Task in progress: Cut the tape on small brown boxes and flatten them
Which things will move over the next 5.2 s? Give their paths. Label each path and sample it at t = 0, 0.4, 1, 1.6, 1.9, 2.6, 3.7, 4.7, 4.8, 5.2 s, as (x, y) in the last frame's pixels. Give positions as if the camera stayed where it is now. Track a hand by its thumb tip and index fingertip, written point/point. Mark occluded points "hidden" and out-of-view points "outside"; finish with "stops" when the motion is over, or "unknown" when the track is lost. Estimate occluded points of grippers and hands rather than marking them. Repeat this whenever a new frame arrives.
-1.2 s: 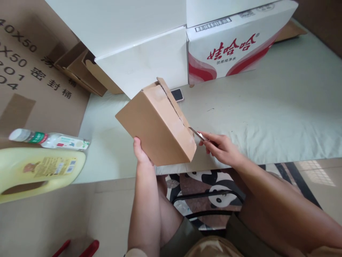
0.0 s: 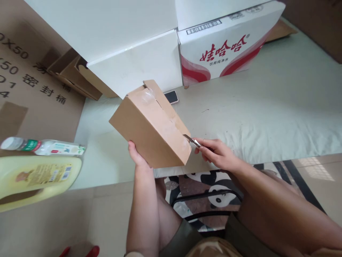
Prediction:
small brown cardboard box: (151, 126) (146, 126) (131, 123) (156, 129) (165, 123) (159, 125) (159, 126) (168, 132) stops
white utility knife: (198, 145) (196, 148) (207, 135) (220, 136) (220, 136) (220, 136) (202, 153) (219, 132) stops
left hand: (128, 141)/(141, 127) (123, 142)/(138, 127) (116, 143)/(137, 124) (135, 143)/(147, 136) (132, 144)/(145, 135) (133, 146)/(140, 137) (135, 147)/(137, 134) (142, 146)/(146, 135) stops
right hand: (199, 148)/(187, 144) (198, 150)/(185, 147) (206, 137)/(199, 131) (203, 145)/(194, 128) (195, 153)/(191, 128) (198, 140)/(198, 125) (200, 152)/(203, 162) (195, 149)/(194, 136) (196, 151)/(195, 135) (195, 152)/(195, 135)

